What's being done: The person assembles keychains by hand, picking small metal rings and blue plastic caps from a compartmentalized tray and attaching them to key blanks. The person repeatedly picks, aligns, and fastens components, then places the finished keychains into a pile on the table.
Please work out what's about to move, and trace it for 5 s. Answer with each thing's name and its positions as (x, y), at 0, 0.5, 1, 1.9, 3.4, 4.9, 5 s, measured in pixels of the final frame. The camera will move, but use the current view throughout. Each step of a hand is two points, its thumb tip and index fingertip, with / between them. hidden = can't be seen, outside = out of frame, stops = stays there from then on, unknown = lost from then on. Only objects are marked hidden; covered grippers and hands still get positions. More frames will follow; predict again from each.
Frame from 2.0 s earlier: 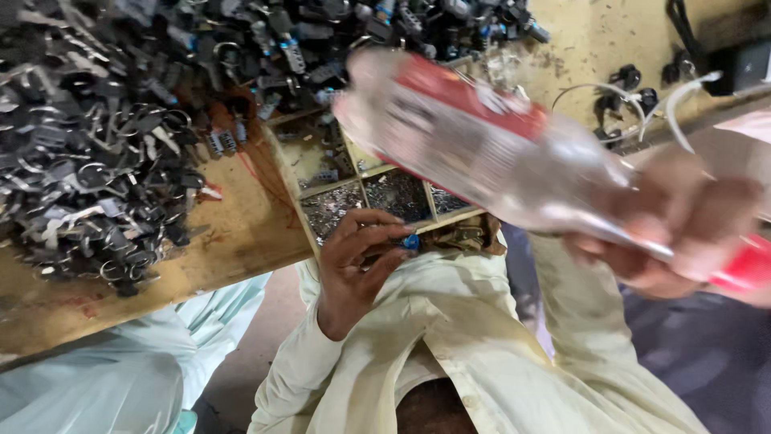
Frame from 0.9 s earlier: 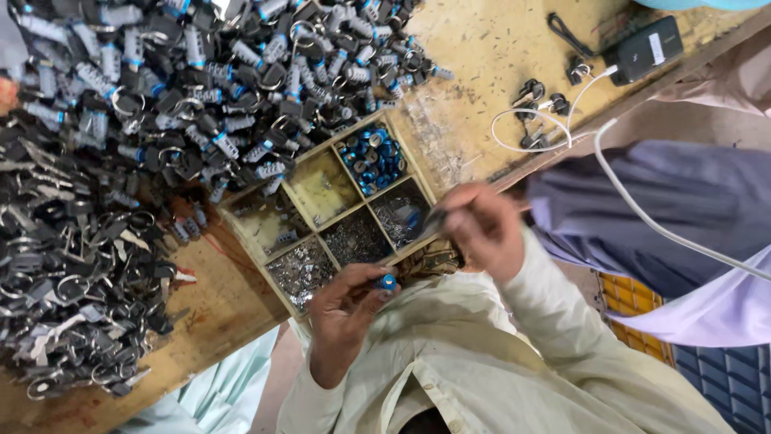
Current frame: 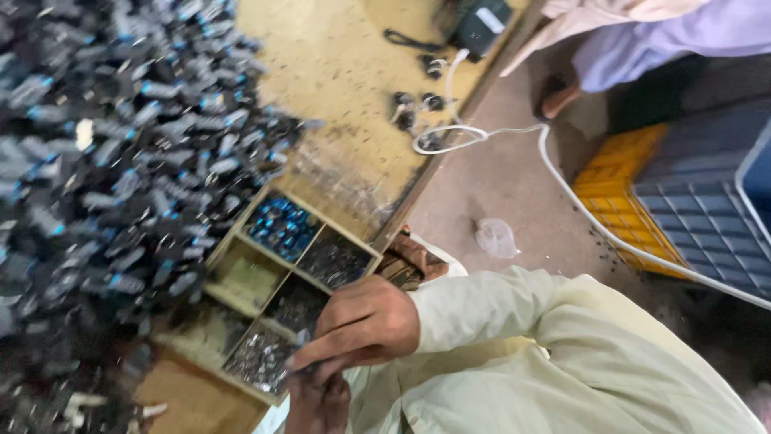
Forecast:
left hand: (316, 367)/(309, 347) (330, 348)/(337, 336) (295, 367)/(279, 357) (286, 375)/(270, 373) (272, 382)/(263, 376) (324, 359)/(323, 348) (325, 359)/(323, 347)
right hand: (323, 377)/(299, 361) (333, 342)/(300, 340) (339, 188)/(330, 144) (314, 336)/(305, 328) (326, 344)/(318, 337) (351, 330)/(347, 331) (347, 327)/(345, 330)

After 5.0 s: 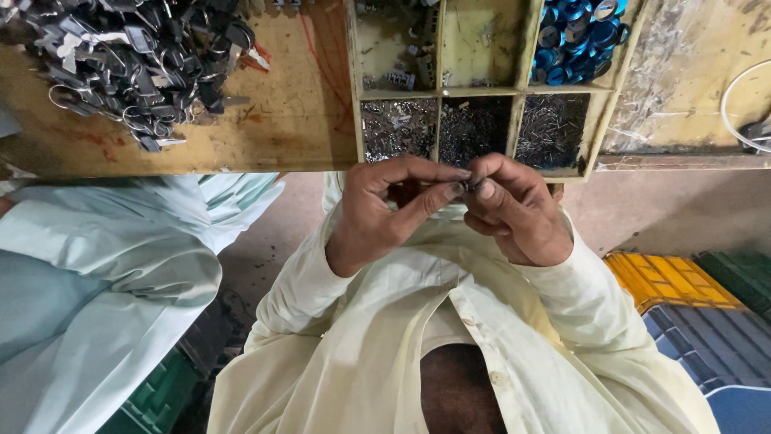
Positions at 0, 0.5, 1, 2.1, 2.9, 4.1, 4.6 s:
small metal lock piece: (469, 184) (473, 187) (495, 203) (509, 187) hidden (350, 167) (374, 147)
left hand: (449, 192)/(455, 178) (459, 201)/(462, 179) (479, 217)/(487, 200) (482, 182)/(480, 177) (408, 162)/(413, 181) (345, 169)/(356, 160) (366, 156)/(365, 143)
right hand: (488, 185)/(479, 183) (498, 176)/(519, 158) (558, 151)/(565, 145) (540, 207)/(558, 190) (516, 200)/(537, 182) (374, 187)/(359, 153) (415, 135)/(415, 104)

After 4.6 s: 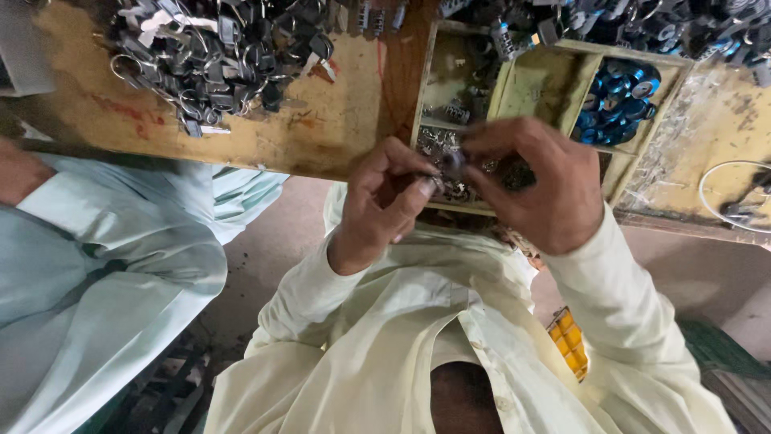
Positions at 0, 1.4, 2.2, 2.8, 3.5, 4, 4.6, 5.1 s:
grey lock cylinder: (453, 158) (525, 220) (518, 222) (546, 228) (539, 247) (529, 265) (510, 212) (514, 209)
blue cap: hidden hidden (603, 122) (551, 227) (543, 251) (533, 268) (515, 215) (519, 210)
bunch of black-headed keys: (752, 203) (752, 203) (752, 203) (752, 203) (752, 203) (752, 203) (752, 203) outside
left hand: (426, 187)/(425, 175) (514, 241)/(525, 207) (510, 236)/(528, 205) (532, 243)/(548, 211) (528, 255)/(545, 227) (522, 271)/(536, 247) (519, 225)/(522, 198) (517, 220)/(526, 193)
right hand: (469, 176)/(479, 149) (523, 218)/(545, 207) (615, 141)/(635, 133) (562, 237)/(568, 222) (561, 259)/(566, 216) (557, 267)/(525, 240) outside (733, 190)/outside

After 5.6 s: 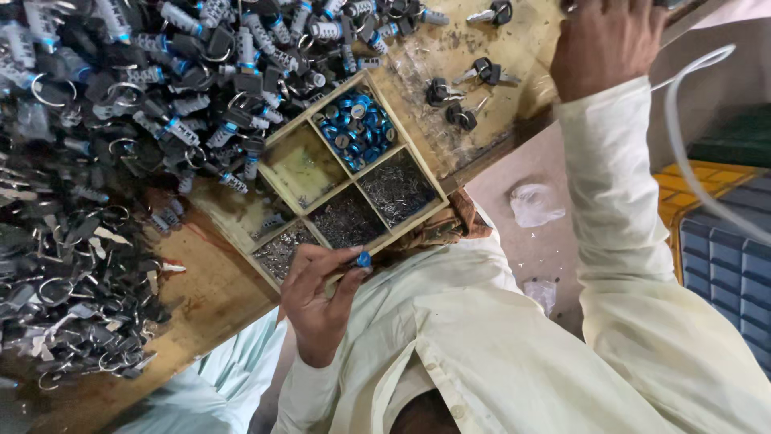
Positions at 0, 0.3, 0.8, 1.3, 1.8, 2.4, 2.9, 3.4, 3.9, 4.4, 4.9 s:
grey lock cylinder: (359, 260) (366, 263) (377, 261) (396, 264) (384, 302) (446, 184) (446, 140) stops
blue cap: (363, 259) (369, 261) (378, 259) (399, 263) (391, 299) (453, 183) (452, 144) stops
pair of black-headed keys on a ring: hidden hidden (486, 112) (444, 244) (407, 292) (478, 183) (473, 147) stops
bunch of black-headed keys: (467, 92) (467, 92) (464, 128) stops
left hand: (363, 269)/(353, 250) (368, 270)/(358, 252) (375, 270)/(367, 252) (383, 275)/(385, 254) (381, 312)/(384, 297) (374, 291)/(356, 263) (310, 284)/(298, 279) (306, 293)/(299, 288) (310, 302)/(302, 294) (312, 305)/(306, 294) (342, 294)/(343, 270)

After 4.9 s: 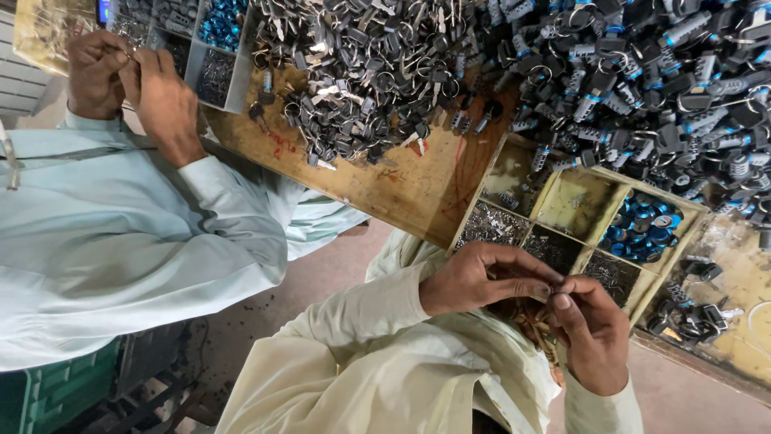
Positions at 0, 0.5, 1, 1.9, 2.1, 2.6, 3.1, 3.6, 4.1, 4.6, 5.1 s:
small metal lock piece: (555, 291) (552, 291) (559, 296) (563, 291) (560, 298) (557, 299) (550, 293) (561, 303) (579, 303) (550, 308) (488, 278)
left hand: (538, 294)/(552, 282) (536, 294)/(550, 282) (540, 301)/(550, 288) (549, 289)/(562, 285) (548, 295)/(558, 289) (546, 297)/(555, 291) (546, 299)/(549, 287) (557, 307)/(559, 297) (565, 301)/(580, 307) (540, 311)/(546, 301) (481, 279)/(486, 275)
right hand: (562, 300)/(560, 293) (557, 299)/(562, 294) (560, 303)/(564, 296) (566, 304)/(568, 298) (564, 308)/(564, 302) (555, 312)/(568, 307) (596, 291)/(607, 290) (601, 316)/(617, 312) (585, 312)/(603, 314) (544, 312)/(569, 314) (528, 225)/(519, 209)

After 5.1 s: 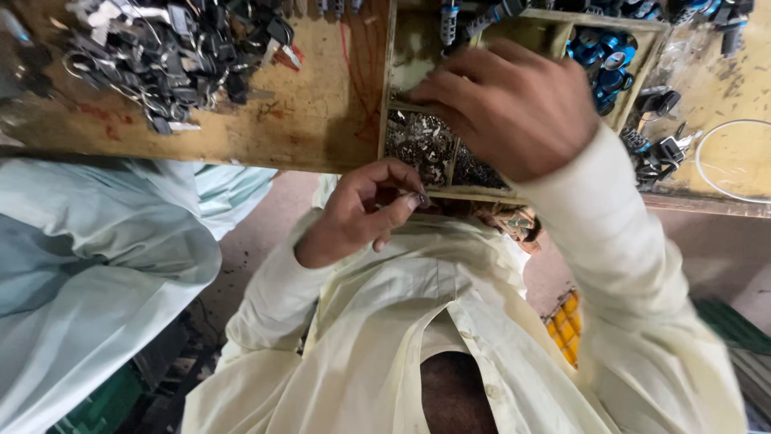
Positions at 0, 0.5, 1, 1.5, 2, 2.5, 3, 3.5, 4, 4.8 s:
grey lock cylinder: (635, 141) (635, 141) (635, 141) (635, 141) (635, 141) (635, 141) (635, 141) (635, 141) (632, 171) (521, 179)
blue cap: (654, 143) (654, 143) (654, 143) (654, 143) (654, 143) (654, 143) (654, 143) (654, 143) (652, 180) (538, 186)
grey lock cylinder: (407, 96) (496, 137) (498, 215) (525, 197) (482, 197) (523, 205) (507, 217) (520, 240) (525, 238) (517, 228)
blue cap: hidden hidden hidden hidden hidden (530, 196) (514, 217) (532, 243) (537, 242) (530, 230)
pair of black-headed keys on a ring: (664, 161) (664, 161) (664, 161) (664, 161) (664, 161) (664, 161) (664, 161) (664, 161) (663, 231) (554, 216)
small metal lock piece: (420, 200) (448, 181) (487, 215) hidden hidden hidden hidden hidden hidden hidden
left hand: (412, 206)/(417, 196) (438, 189)/(437, 177) (484, 222)/(476, 209) (507, 216)/(513, 189) (478, 211)/(487, 187) (512, 218)/(527, 184) (498, 225)/(512, 194) (520, 255)/(531, 230) (521, 251)/(533, 230) (503, 239)/(494, 204)
right hand: (444, 119)/(426, 101) (495, 151)/(502, 118) (506, 218)/(516, 205) (515, 199)/(542, 189) (594, 99)/(612, 98) (541, 201)/(555, 182) (519, 228)/(518, 209) (601, 207)/(620, 179) (660, 239)/(697, 219) (560, 231)/(581, 207)

